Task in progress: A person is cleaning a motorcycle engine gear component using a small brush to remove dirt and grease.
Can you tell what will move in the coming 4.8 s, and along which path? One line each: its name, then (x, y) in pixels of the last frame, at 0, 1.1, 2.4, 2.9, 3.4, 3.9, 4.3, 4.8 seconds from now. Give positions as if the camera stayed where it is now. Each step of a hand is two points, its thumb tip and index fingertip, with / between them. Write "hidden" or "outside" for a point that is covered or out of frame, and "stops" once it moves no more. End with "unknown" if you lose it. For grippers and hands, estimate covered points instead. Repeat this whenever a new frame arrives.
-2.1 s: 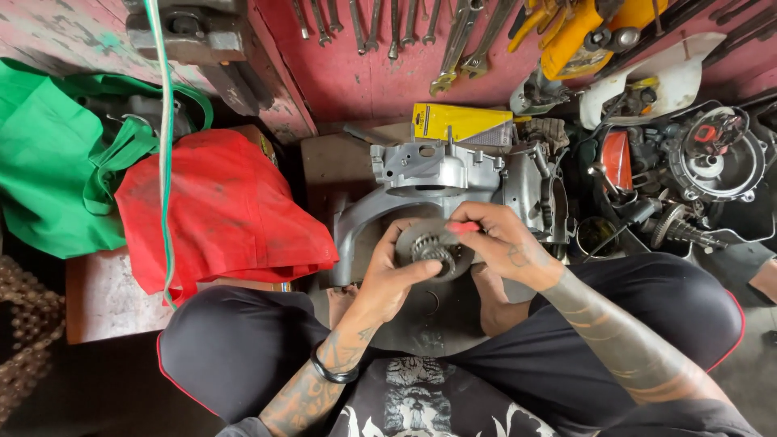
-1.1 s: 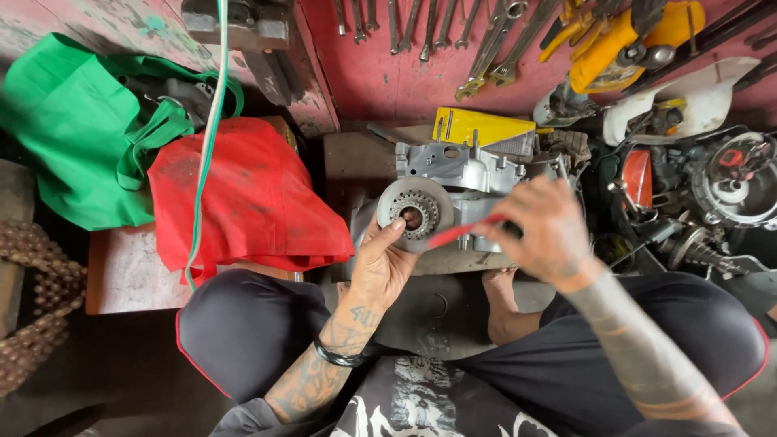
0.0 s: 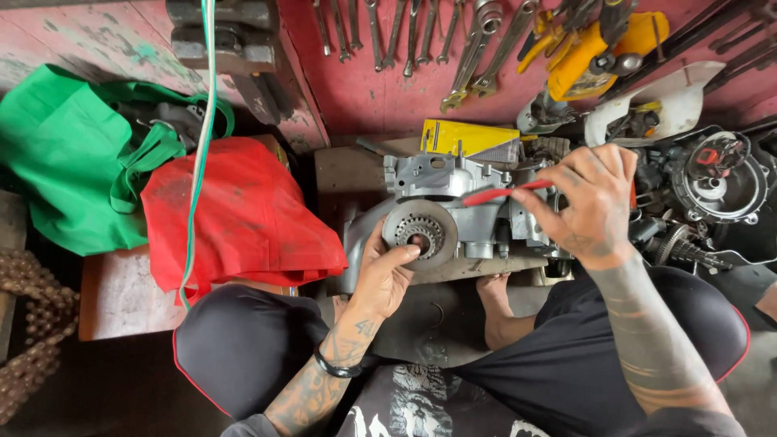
round metal gear with disc: (420, 235) (444, 266) (543, 299) (500, 220) (476, 214) (471, 220) (471, 207) (470, 211)
small red-handled brush: (510, 191) (483, 229) (598, 224) (557, 184) (518, 145) (535, 156) (515, 168) (526, 131)
left hand: (420, 248)/(405, 220) (445, 292)/(438, 238) (533, 335)/(543, 272) (501, 255)/(516, 209) (481, 237)/(484, 187) (477, 237)/(476, 194) (473, 222)/(481, 185) (468, 226)/(478, 187)
right hand: (505, 194)/(529, 192) (485, 227)/(511, 214) (612, 212)/(650, 198) unknown

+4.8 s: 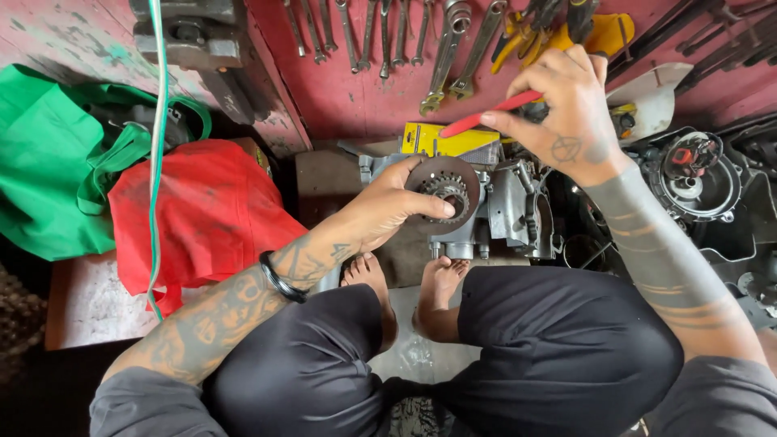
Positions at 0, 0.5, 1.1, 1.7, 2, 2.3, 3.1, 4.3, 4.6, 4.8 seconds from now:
small red-handled brush: (492, 113) (467, 160) (484, 138) (487, 131) (493, 119) (494, 126) (489, 139) (483, 144) (483, 149) (483, 154)
left hand: (441, 208)/(451, 172) (446, 211)/(451, 182) (446, 211)/(455, 179) (442, 212)/(453, 179) (442, 211)/(454, 174) (441, 210)/(453, 174) (424, 189)/(447, 158) (412, 149)/(440, 145) stops
right hand: (476, 134)/(504, 110) (465, 159)/(488, 136) (474, 148)/(497, 125) (473, 150)/(497, 126) (476, 144)/(501, 119) (478, 143)/(506, 118) (488, 151)/(509, 125) (485, 149)/(500, 130) (485, 153)/(499, 132) (485, 157)/(497, 136)

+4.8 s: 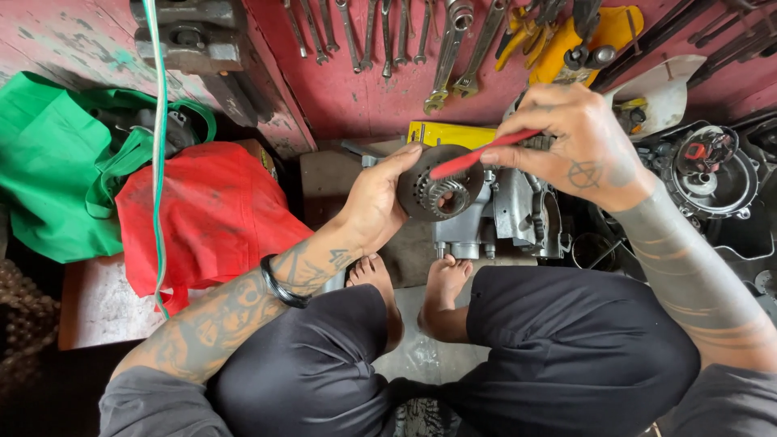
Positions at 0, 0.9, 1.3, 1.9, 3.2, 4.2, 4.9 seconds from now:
round metal gear with disc: (439, 183) (444, 190) (439, 187) (438, 185) (443, 198) (445, 202) (440, 204)
small red-handled brush: (486, 152) (485, 154) (485, 152) (485, 150) (483, 165) (478, 153) (472, 174)
left hand: (415, 150)/(444, 145) (420, 159)/(442, 150) (412, 154)/(442, 151) (410, 150)/(446, 146) (416, 160)/(439, 160) (422, 166)/(445, 166) (416, 162)/(439, 169)
right hand: (488, 155)/(500, 133) (488, 162)/(503, 139) (488, 157)/(506, 134) (487, 154)/(508, 132) (484, 166)/(501, 142) (475, 164)/(498, 143) (473, 182)/(494, 159)

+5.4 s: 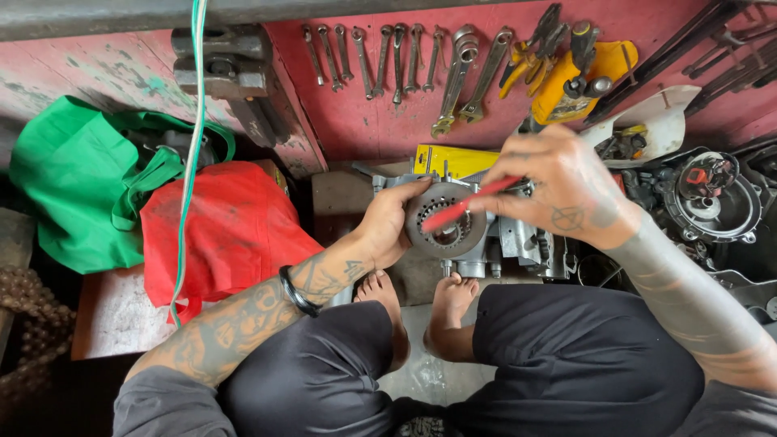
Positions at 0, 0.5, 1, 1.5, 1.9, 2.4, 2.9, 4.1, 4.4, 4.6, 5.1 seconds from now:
round metal gear with disc: (446, 221) (444, 218) (444, 219) (446, 213) (451, 206) (455, 196) (458, 203) (448, 201) (453, 211) stops
small red-handled brush: (476, 199) (481, 184) (483, 195) (488, 186) (489, 187) (502, 162) (497, 162) (495, 177) (491, 189) (491, 187) (491, 198)
left hand: (422, 181)/(443, 188) (421, 180)/(443, 189) (423, 174)/(435, 182) (427, 169)/(439, 180) (421, 176)/(443, 173) (424, 176)/(451, 160) (418, 162)/(459, 162) (422, 173)/(454, 166) (429, 180)/(462, 175) stops
right hand: (477, 202)/(493, 180) (481, 202)/(495, 181) (482, 204)/(489, 188) (486, 185)/(498, 175) (491, 187)/(506, 172) (504, 173)/(511, 161) (480, 177)/(497, 188) (500, 178)/(522, 165) (496, 187)/(516, 174) stops

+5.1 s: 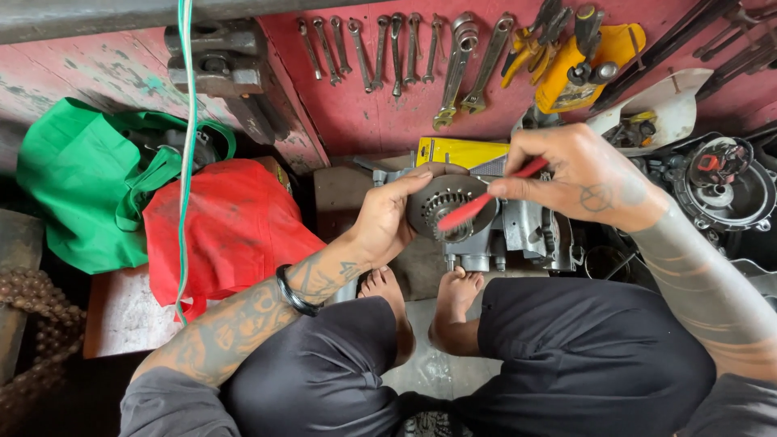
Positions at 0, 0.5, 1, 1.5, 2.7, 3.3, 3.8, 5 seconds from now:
round metal gear with disc: (452, 205) (438, 185) (451, 202) (444, 200) (449, 201) (442, 209) (443, 211) (448, 213)
small red-handled brush: (493, 194) (487, 160) (492, 175) (490, 178) (501, 189) (482, 194) (486, 181) (491, 194)
left hand: (425, 177)/(462, 172) (401, 157)/(439, 142) (422, 165)/(460, 160) (417, 167)/(456, 161) (415, 164)/(458, 160) (426, 172)/(459, 175) (424, 173)/(457, 171) (433, 175)/(462, 177)
right hand: (497, 188)/(516, 172) (499, 168)/(490, 159) (487, 184)/(490, 170) (496, 188)/(516, 170) (509, 194)/(495, 181) (490, 200)/(504, 169) (494, 198)/(513, 169) (499, 197)/(502, 175)

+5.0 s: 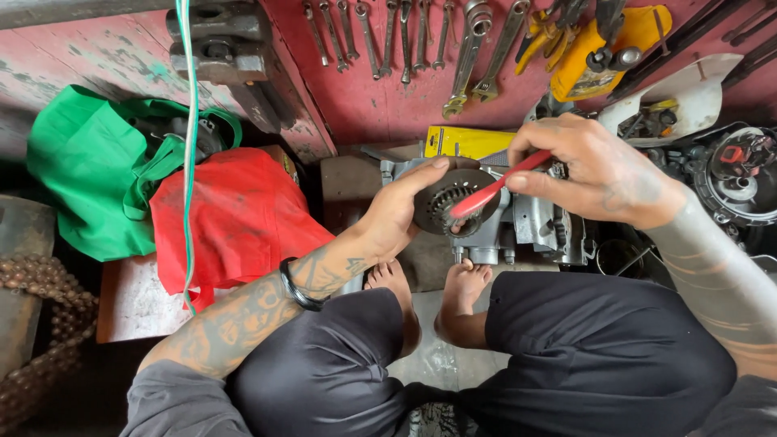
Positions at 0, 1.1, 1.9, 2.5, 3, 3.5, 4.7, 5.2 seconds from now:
round metal gear with disc: (456, 203) (460, 207) (463, 206) (434, 177) (465, 215) (488, 225) (470, 250) (440, 227)
small red-handled brush: (501, 183) (511, 176) (548, 141) (515, 140) (540, 145) (559, 197) (568, 220) (482, 241)
left hand: (442, 164)/(471, 165) (441, 166)/(472, 173) (444, 170)/(476, 180) (426, 173)/(443, 148) (462, 204)/(484, 182) (483, 226)/(503, 182) (469, 255)/(481, 236) (421, 223)/(433, 204)
right hand: (510, 187)/(513, 164) (518, 181)/(542, 158) (543, 159)/(563, 137) (519, 151)/(545, 123) (586, 148)/(603, 144) (577, 189)/(595, 175) (579, 217)/(565, 203) (489, 236)/(508, 209)

